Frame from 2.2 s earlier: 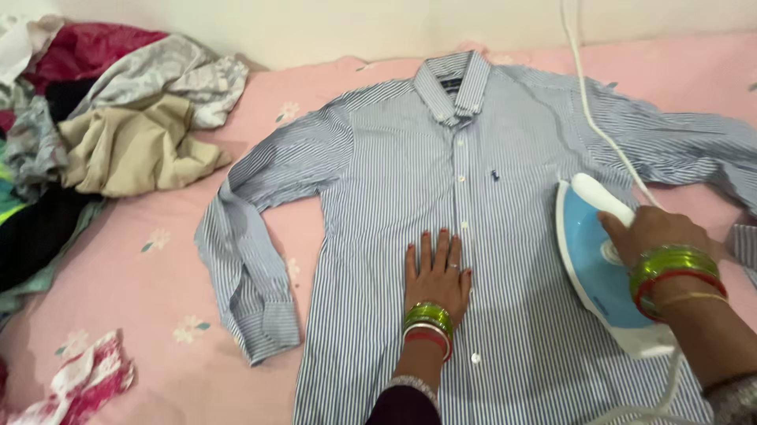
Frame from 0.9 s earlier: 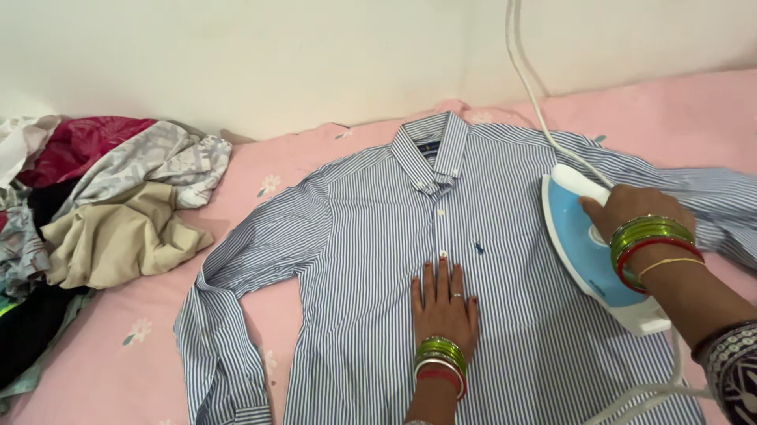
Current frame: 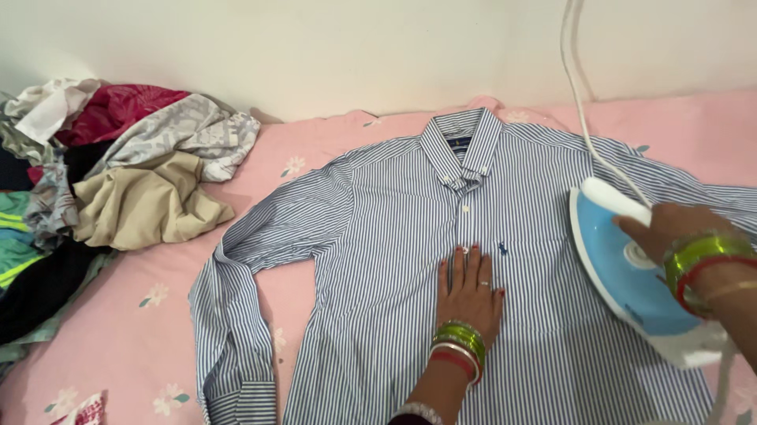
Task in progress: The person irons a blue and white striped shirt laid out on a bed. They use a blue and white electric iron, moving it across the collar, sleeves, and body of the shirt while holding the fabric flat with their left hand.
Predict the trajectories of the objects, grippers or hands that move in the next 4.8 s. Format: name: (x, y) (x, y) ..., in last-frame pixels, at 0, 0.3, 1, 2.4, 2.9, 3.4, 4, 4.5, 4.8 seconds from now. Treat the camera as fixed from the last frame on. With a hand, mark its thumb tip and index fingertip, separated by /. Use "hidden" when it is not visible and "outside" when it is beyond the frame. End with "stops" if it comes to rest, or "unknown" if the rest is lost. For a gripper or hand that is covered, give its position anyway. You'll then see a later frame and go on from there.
blue and white electric iron: (636, 267) (637, 273) (588, 170) (550, 162) (547, 190) (570, 197) (533, 239) (528, 237) (519, 227)
left hand: (500, 289)/(484, 254) (503, 249)/(493, 217) (484, 192)/(479, 168) (471, 193)/(462, 165) (463, 205)/(458, 180) (445, 225)/(440, 199) (434, 232)/(429, 209) stops
right hand: (619, 224)/(656, 241) (622, 226)/(665, 245) (570, 138)/(611, 156) (526, 129)/(567, 137) (526, 159)/(570, 170) (539, 171)/(575, 177) (509, 207)/(544, 205) (502, 205)/(541, 217) (496, 192)/(536, 201)

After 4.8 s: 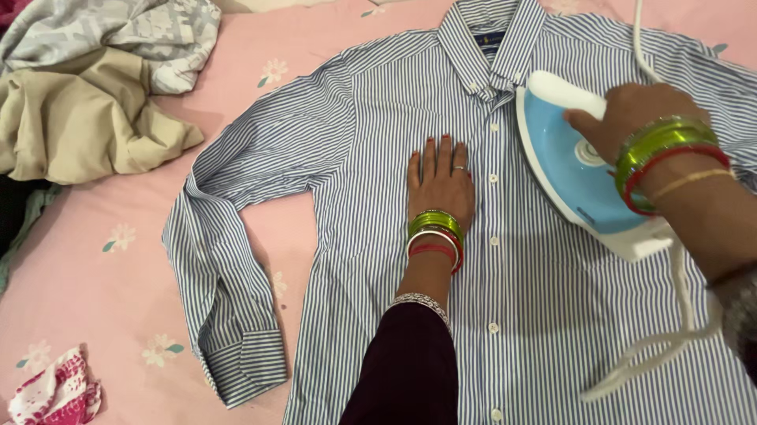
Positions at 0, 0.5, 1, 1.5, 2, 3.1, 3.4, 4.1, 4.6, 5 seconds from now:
blue and white electric iron: (593, 164) (618, 210) (566, 203) (596, 267) (612, 210) (632, 324) (549, 332) (528, 352) (510, 329) (513, 324)
left hand: (467, 173)/(458, 142) (457, 186)/(438, 150) (434, 199)/(418, 164) (433, 196)/(415, 161) (434, 196)/(418, 163) (391, 288)/(366, 249) (374, 311)/(346, 273) (347, 326)/(322, 294) (343, 318)/(320, 288) (338, 272)/(295, 246)
right hand: (567, 115)/(619, 127) (588, 166)/(641, 180) (541, 158)/(590, 168) (575, 229)/(613, 218) (594, 168)/(629, 180) (610, 282)/(656, 292) (522, 292)/(567, 287) (499, 307)/(546, 313) (490, 283)/(532, 296) (501, 279)/(547, 294)

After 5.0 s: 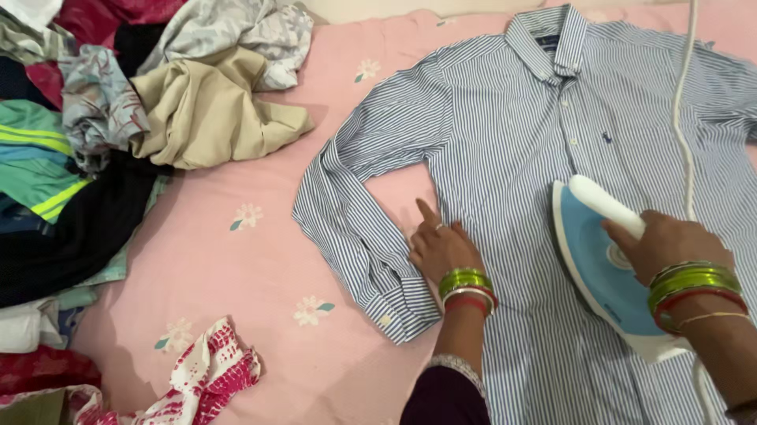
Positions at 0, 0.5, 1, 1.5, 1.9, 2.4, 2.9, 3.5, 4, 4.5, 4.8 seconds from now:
blue and white electric iron: (619, 264) (627, 282) (609, 241) (607, 287) (592, 221) (596, 280) (577, 210) (556, 259) (537, 248) (495, 229) (501, 256)
left hand: (455, 224)/(416, 202) (451, 208)/(426, 179) (445, 172)/(420, 136) (478, 187)/(483, 159) (475, 191)/(472, 160) (463, 193)/(460, 163) (453, 193)/(449, 165) (431, 201)/(429, 171) (413, 208)/(408, 177) (369, 233)/(361, 202) (333, 211)/(328, 193)
right hand: (608, 224)/(648, 237) (619, 249)/(657, 267) (598, 201)/(632, 226) (595, 253)/(633, 272) (585, 180)/(621, 203) (584, 235)/(617, 262) (568, 170)/(601, 201) (540, 219)/(573, 246) (512, 212)/(544, 232) (476, 193)/(513, 202) (485, 225)/(521, 225)

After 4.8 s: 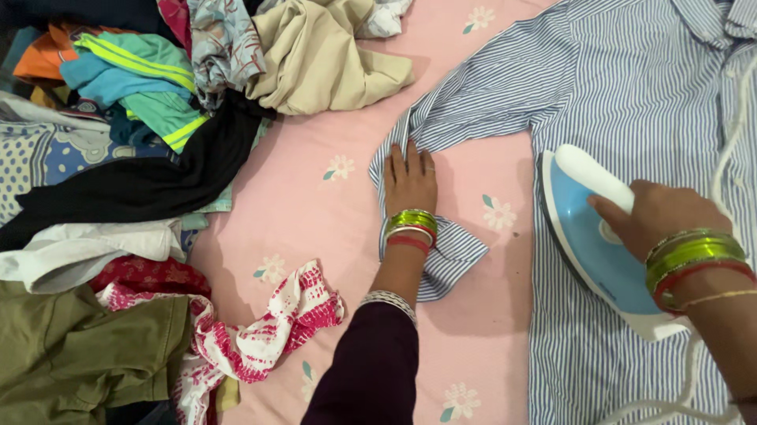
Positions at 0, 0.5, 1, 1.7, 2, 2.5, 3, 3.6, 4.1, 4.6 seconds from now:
blue and white electric iron: (612, 240) (625, 196) (602, 233) (600, 253) (606, 260) (633, 294) (672, 336) (754, 317) (742, 220) (734, 205)
left hand: (426, 169)/(423, 150) (495, 263)/(486, 225) (482, 301)/(461, 258) (587, 409)/(546, 356) (598, 412)/(549, 358) (608, 418)/(549, 366) (609, 421)/(554, 364) (621, 301)/(608, 253) (608, 288)/(585, 242) (605, 279)/(579, 235)
right hand: (600, 204)/(644, 209) (601, 164)/(646, 174) (580, 201)/(625, 213) (574, 224)/(618, 218) (574, 232)/(606, 222) (604, 264)/(642, 255) (657, 312)/(685, 290) (751, 272)/outside (750, 167)/outside (744, 149)/outside

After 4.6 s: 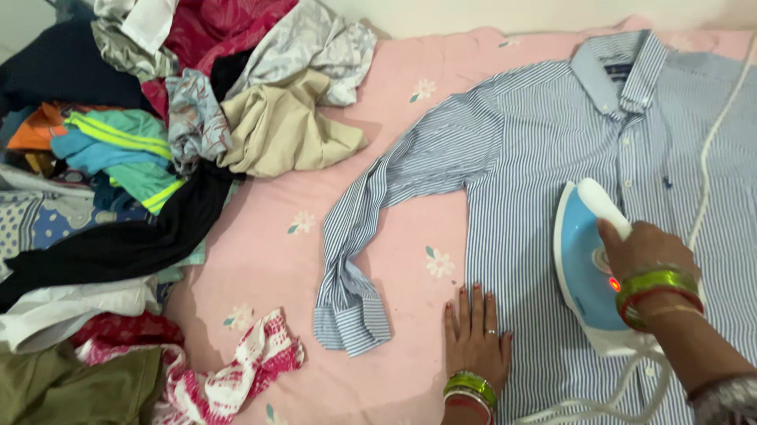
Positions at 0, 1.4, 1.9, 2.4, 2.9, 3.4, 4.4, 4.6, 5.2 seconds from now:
blue and white electric iron: (602, 266) (598, 189) (602, 145) (600, 135) (590, 90) (597, 106) (547, 103) (535, 94) (547, 129)
left hand: (508, 332)/(486, 293) (513, 188)/(509, 155) (511, 180)/(503, 149) (501, 117)/(490, 89) (504, 108)/(496, 84) (487, 105)/(477, 80) (467, 107)/(459, 85) (466, 109)/(457, 87) (463, 117)/(453, 93)
right hand: (600, 221)/(630, 249) (600, 142)/(622, 176) (600, 99)/(628, 126) (593, 89)/(623, 119) (582, 48)/(613, 69) (584, 60)/(608, 80) (527, 68)/(564, 78) (517, 60)/(554, 68) (526, 95)/(557, 113)

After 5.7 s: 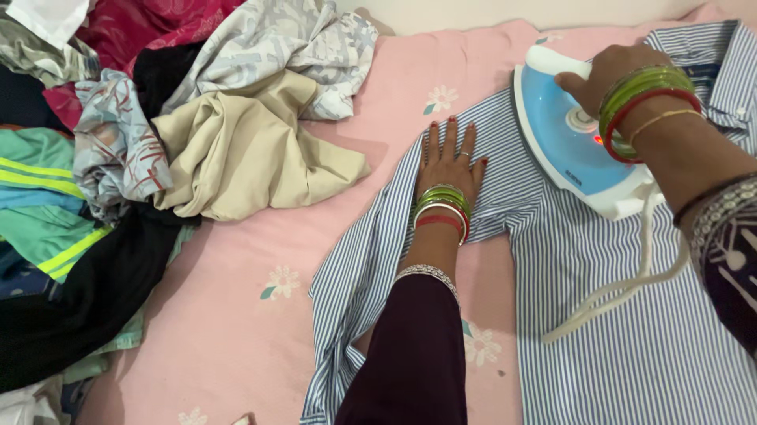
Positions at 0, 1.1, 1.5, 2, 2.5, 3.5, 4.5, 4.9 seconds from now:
blue and white electric iron: (582, 130) (617, 314) (578, 286) (596, 359) (603, 363) (702, 247) (634, 157) (615, 136)
left hand: (484, 157)/(469, 122) (443, 233)/(450, 196) (447, 270)/(436, 226) (438, 272)/(432, 231) (442, 269)/(437, 230) (525, 245)/(514, 205) (519, 233)/(505, 202) (496, 189)/(486, 161)
right hand: (560, 81)/(610, 97) (589, 261)/(637, 274) (548, 241)/(595, 245) (574, 305)/(619, 318) (581, 312)/(623, 317) (708, 181)/(752, 217) (615, 94)/(658, 117) (596, 82)/(642, 100)

